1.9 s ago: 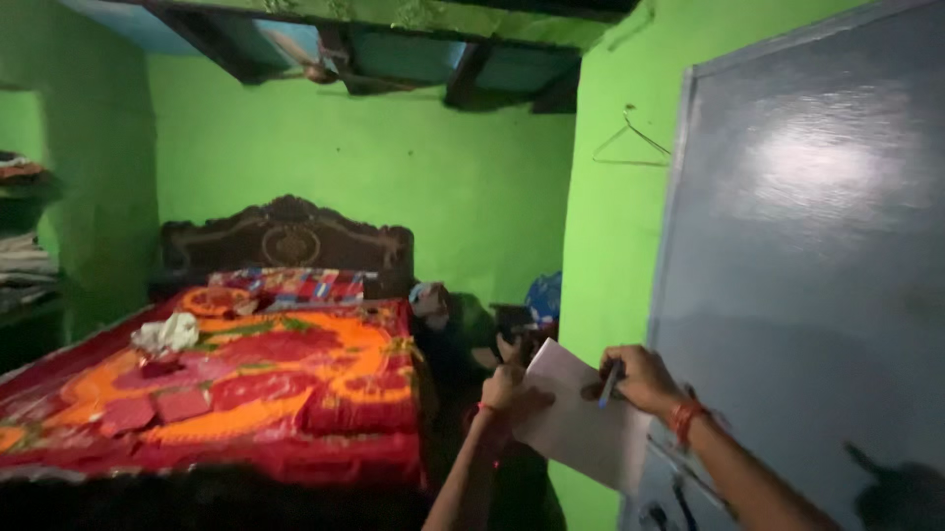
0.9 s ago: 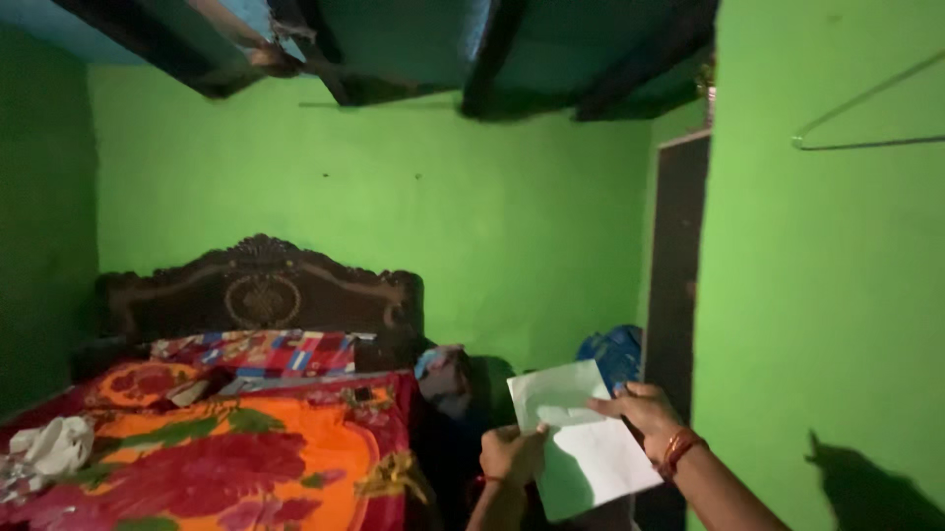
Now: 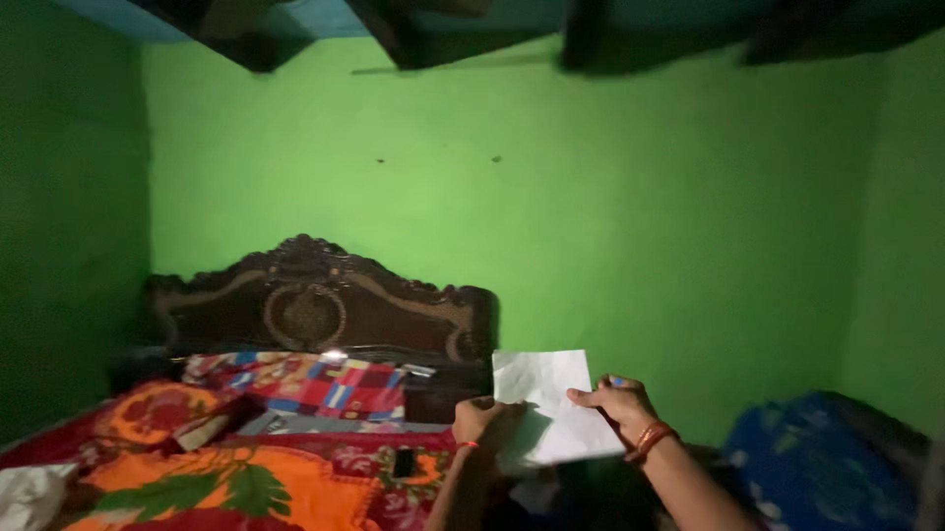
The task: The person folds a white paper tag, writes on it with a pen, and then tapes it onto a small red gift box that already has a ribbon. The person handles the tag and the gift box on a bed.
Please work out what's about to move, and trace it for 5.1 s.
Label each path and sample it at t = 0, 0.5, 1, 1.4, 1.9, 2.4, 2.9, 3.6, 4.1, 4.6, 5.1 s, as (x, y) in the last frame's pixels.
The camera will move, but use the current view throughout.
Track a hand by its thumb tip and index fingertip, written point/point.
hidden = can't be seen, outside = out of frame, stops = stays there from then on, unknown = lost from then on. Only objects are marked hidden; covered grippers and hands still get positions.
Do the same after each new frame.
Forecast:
large folded white paper sheet: (551, 409) (417, 306) (307, 241) (239, 217) (188, 217) (164, 208) (80, 195) (39, 179) outside outside outside
pen with blue cap: (619, 383) (456, 290) (349, 243) (271, 209) (204, 208) (183, 197) (102, 185) (64, 164) (24, 150) outside outside
left hand: (513, 406)/(499, 407) (399, 307)/(386, 309) (294, 234)/(278, 236) (219, 210)/(203, 211) (168, 210)/(165, 209) (148, 206)/(142, 201) (60, 187)/(49, 182) (21, 176)/(7, 170) outside outside outside
right hand: (573, 397)/(604, 394) (439, 302)/(437, 301) (321, 237)/(318, 232) (253, 212)/(248, 205) (194, 217)/(192, 208) (175, 205)/(166, 196) (98, 194)/(88, 186) (55, 174)/(45, 166) (13, 158)/(2, 151) outside outside

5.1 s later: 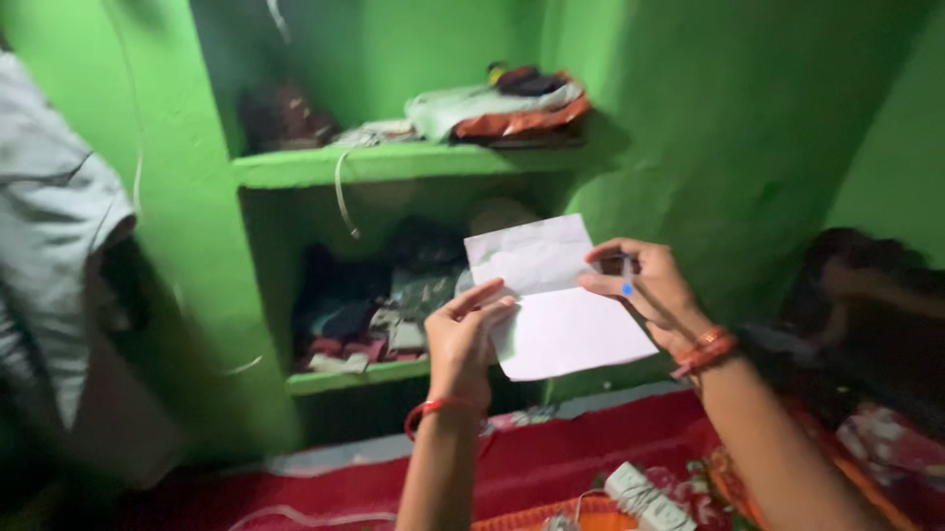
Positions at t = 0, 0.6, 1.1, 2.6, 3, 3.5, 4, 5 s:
large folded white paper sheet: (555, 295) (499, 357) (492, 451) outside outside outside outside outside
pen with blue cap: (628, 276) (546, 333) (524, 439) outside outside outside outside outside
left hand: (508, 305)/(502, 283) (490, 368)/(470, 347) (494, 470)/(479, 441) outside outside outside outside outside
right hand: (583, 282)/(588, 262) (510, 345)/(508, 329) (503, 436)/(502, 421) outside outside outside outside outside

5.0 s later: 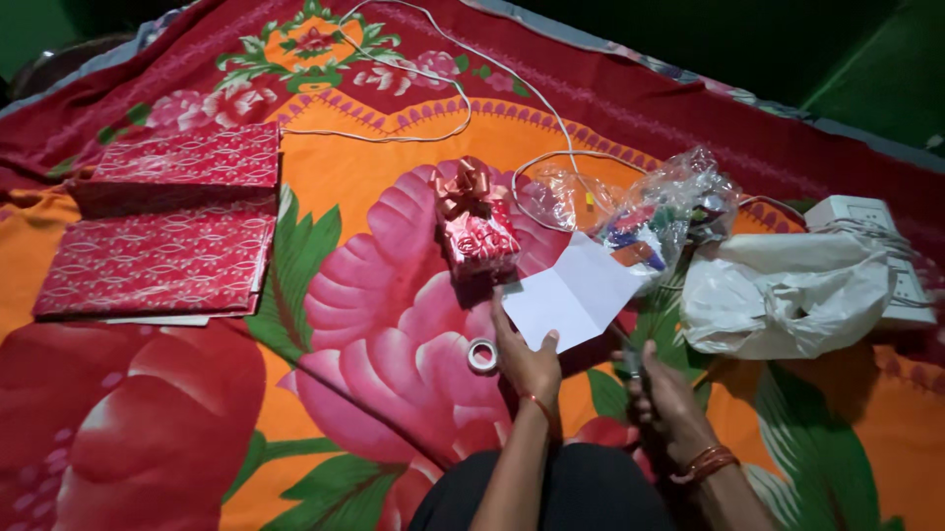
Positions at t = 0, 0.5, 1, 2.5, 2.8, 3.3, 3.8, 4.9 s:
small metal scissors: (631, 358) (597, 351) (590, 352) (595, 352) (604, 359) (599, 355) stops
left hand: (554, 332)/(510, 299) (570, 333)/(560, 312) (575, 342)/(564, 320) (578, 344)/(563, 314) (575, 343)/(559, 310) (577, 350)/(562, 315) stops
right hand: (648, 349)/(618, 360) (599, 335)/(591, 374) (588, 330)/(597, 373) (591, 329)/(602, 371) (608, 337)/(618, 386) (599, 341)/(608, 386) (598, 335)/(607, 378) (595, 329)/(599, 365)

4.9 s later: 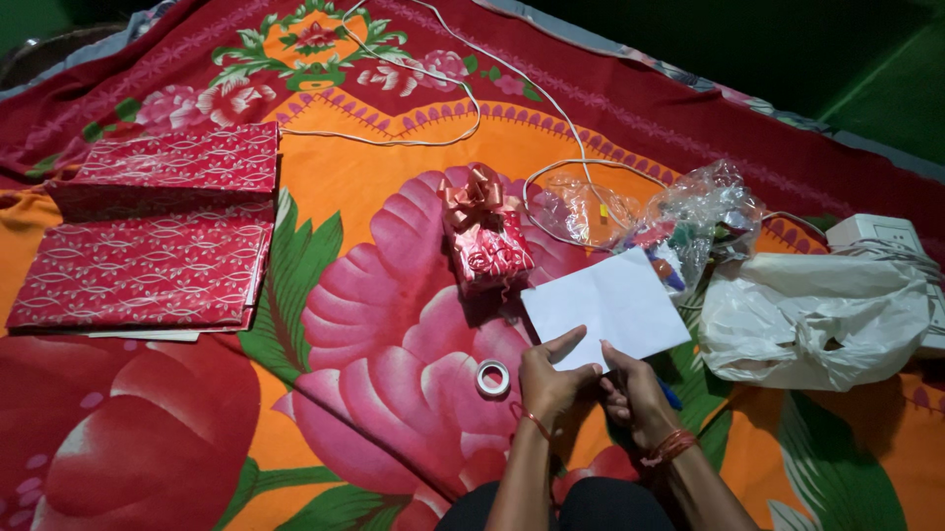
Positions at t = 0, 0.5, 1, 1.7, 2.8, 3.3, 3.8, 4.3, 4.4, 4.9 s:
large folded white paper sheet: (604, 308) (601, 312) (608, 311) (613, 315) (610, 310) (592, 315) (600, 318) (580, 312) (573, 306) (582, 312)
small metal scissors: (607, 361) (613, 365) (612, 359) (619, 360) (613, 354) (638, 366) (652, 329) (666, 330) (659, 337) (621, 375)
left hand: (597, 369)/(580, 329) (595, 371)/(576, 329) (601, 375)/(587, 337) (608, 380)/(590, 335) (613, 378)/(594, 332) (589, 352)/(587, 322) (590, 366)/(591, 345) (595, 360)/(582, 331) (592, 355)/(577, 325) (600, 361)/(583, 333)
right hand: (607, 343)/(612, 382) (614, 349)/(622, 395) (612, 344)/(609, 379) (614, 342)/(610, 358) (610, 331)/(604, 345) (603, 368)/(613, 374) (637, 352)/(634, 352) (660, 319)/(647, 354) (664, 335)/(650, 380) (630, 362)/(615, 399)

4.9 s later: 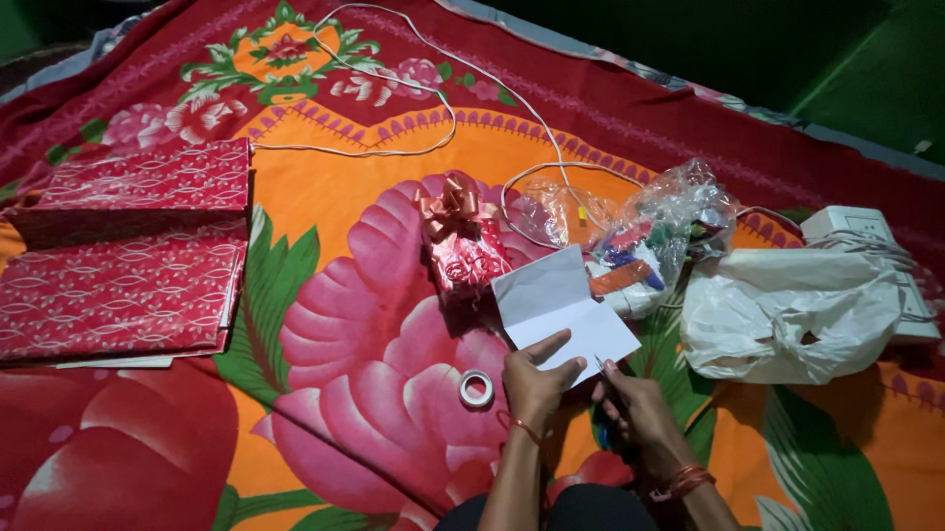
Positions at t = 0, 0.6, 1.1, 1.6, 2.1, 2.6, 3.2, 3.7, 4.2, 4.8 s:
small metal scissors: (604, 375) (600, 368) (599, 358) (595, 354) (591, 350) (590, 347) (588, 342) (588, 343) (593, 351) (648, 340)
small white paper tag: hidden hidden hidden hidden hidden hidden hidden hidden (616, 336) (601, 366)
right hand: (613, 362)/(600, 400) (603, 355)/(607, 397) (603, 350)/(600, 384) (597, 346)/(595, 378) (597, 341)/(593, 369) (594, 339)/(583, 350) (591, 336)/(585, 337) (591, 338)/(585, 333) (600, 339)/(597, 364) (612, 363)/(626, 348)

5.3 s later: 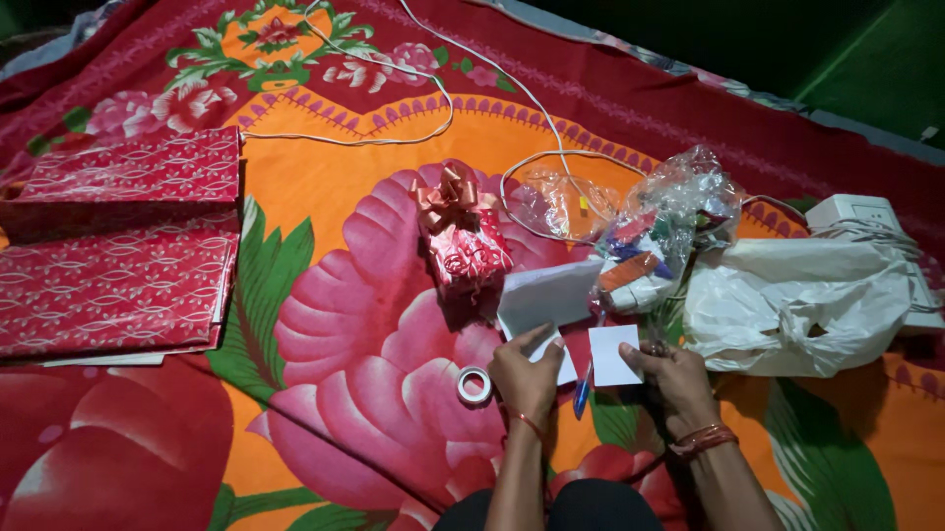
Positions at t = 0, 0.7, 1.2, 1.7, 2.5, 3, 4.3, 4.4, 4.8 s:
small metal scissors: (656, 342) (622, 319) (606, 326) (623, 329) (635, 328) (637, 329) stops
small white paper tag: (614, 354) (563, 320) (558, 320) (575, 316) (566, 334) (566, 335) (560, 337) stops
left hand: (560, 338)/(549, 322) (565, 331)/(543, 312) (558, 331)/(550, 328) (553, 330)/(555, 318) (548, 331)/(538, 316) (553, 326)/(539, 318) (550, 333)/(511, 309) (553, 333)/(518, 307) (558, 347)/(559, 331)
right hand: (624, 349)/(628, 348) (592, 318)/(596, 313) (567, 329)/(583, 323) (587, 329)/(593, 315) (583, 347)/(599, 343) (579, 347)/(607, 347) (599, 334)/(605, 326) (597, 334)/(607, 327) (597, 330)/(614, 325)

